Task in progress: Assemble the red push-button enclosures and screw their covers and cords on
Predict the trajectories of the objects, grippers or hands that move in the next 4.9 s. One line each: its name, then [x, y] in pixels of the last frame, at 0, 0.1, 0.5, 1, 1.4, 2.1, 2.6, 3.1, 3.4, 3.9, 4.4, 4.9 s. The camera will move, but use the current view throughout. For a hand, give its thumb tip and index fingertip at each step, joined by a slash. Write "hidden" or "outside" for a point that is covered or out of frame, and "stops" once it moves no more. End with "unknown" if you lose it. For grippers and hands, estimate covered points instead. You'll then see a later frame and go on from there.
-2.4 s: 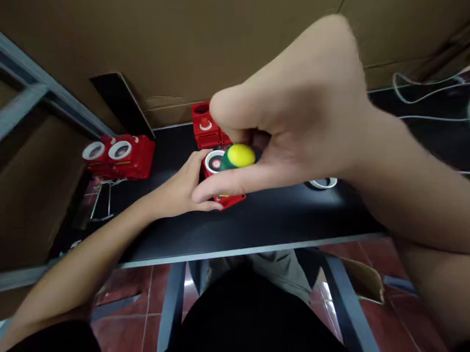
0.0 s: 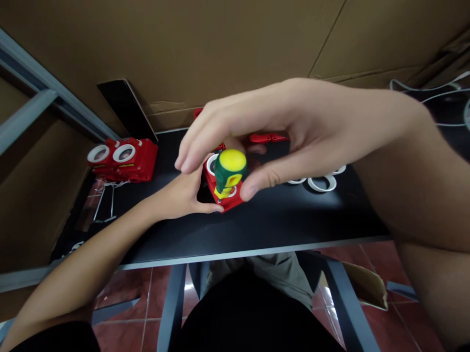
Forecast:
red push-button enclosure with white ring: [222, 186] [224, 189] [227, 191] [216, 180] [225, 184] [223, 189] [224, 177] [227, 177] [217, 161] [213, 159] [216, 161] [223, 182]
green and yellow screwdriver: hidden [230, 174] [226, 172] [235, 171] [240, 178] [248, 170] [281, 157] [314, 167] [295, 157] [273, 178] [273, 177] [295, 154]
left hand: [228, 213]/[229, 163] [229, 214]/[233, 162] [229, 214]/[230, 163] [226, 213]/[223, 155] [233, 214]/[221, 156] [220, 211]/[220, 169] [221, 199]/[211, 163] [223, 199]/[213, 165] [213, 186]/[209, 150] [202, 180]/[211, 159] [196, 179]/[214, 167] [215, 203]/[217, 161]

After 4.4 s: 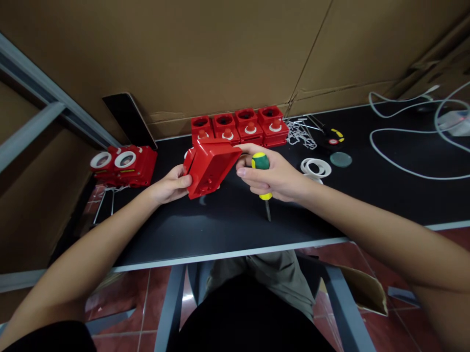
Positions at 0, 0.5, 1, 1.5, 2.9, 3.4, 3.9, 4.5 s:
red push-button enclosure with white ring: [211, 166] [218, 185] [227, 199] [227, 199] [215, 181] stops
green and yellow screwdriver: [262, 180] [281, 159] [293, 142] [281, 156] [241, 145] [243, 142] [236, 139] [225, 137]
left hand: [193, 182]/[210, 172] [211, 205]/[213, 166] [219, 219]/[223, 179] [221, 215]/[222, 181] [208, 196]/[210, 159] stops
right hand: [235, 175]/[231, 153] [265, 141]/[261, 139] [291, 98]/[296, 124] [281, 120]/[282, 141] [251, 92]/[267, 129] [250, 130]/[237, 124] [247, 110]/[268, 117] [199, 134]/[212, 97]

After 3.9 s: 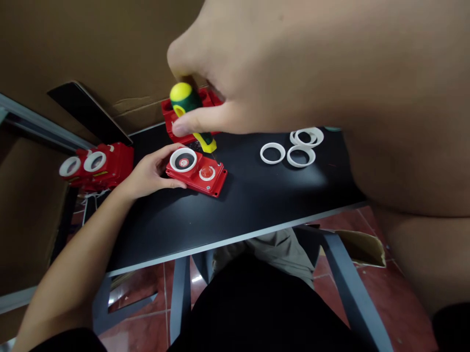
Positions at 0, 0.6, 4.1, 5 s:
green and yellow screwdriver: [195, 119] [187, 119] [211, 116] [198, 113]
right hand: [194, 77]/[229, 83] [141, 120]/[161, 69] [224, 127]/[222, 111] [220, 130]/[200, 147]

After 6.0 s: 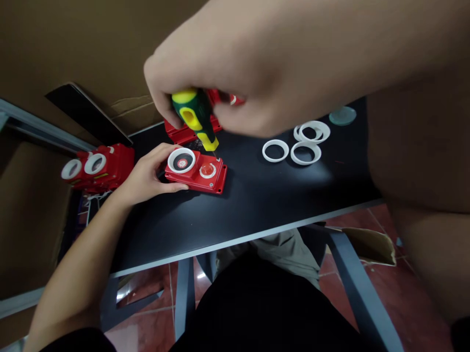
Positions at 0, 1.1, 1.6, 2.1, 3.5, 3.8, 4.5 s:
green and yellow screwdriver: [198, 120] [193, 118] [196, 117] [191, 110] [169, 201] [226, 172] [228, 132]
right hand: [220, 107]/[189, 109] [212, 81]/[198, 85] unknown

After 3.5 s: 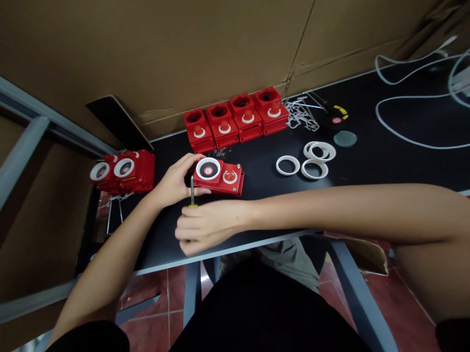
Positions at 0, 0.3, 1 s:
green and yellow screwdriver: [192, 204] [252, 183] [249, 147]
right hand: [186, 243]/[179, 245] [219, 215]/[215, 211] [255, 145]/[246, 145]

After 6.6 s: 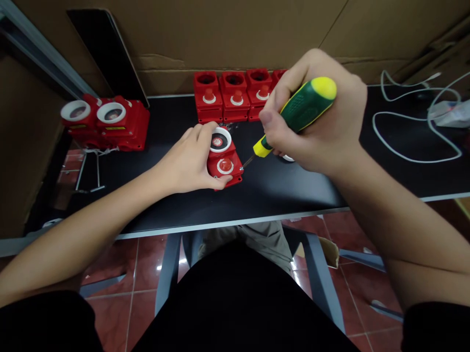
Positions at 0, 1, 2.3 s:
green and yellow screwdriver: [290, 119] [291, 131] [290, 137]
right hand: [244, 124]/[277, 117] [274, 168]/[273, 145] [273, 162]/[274, 145]

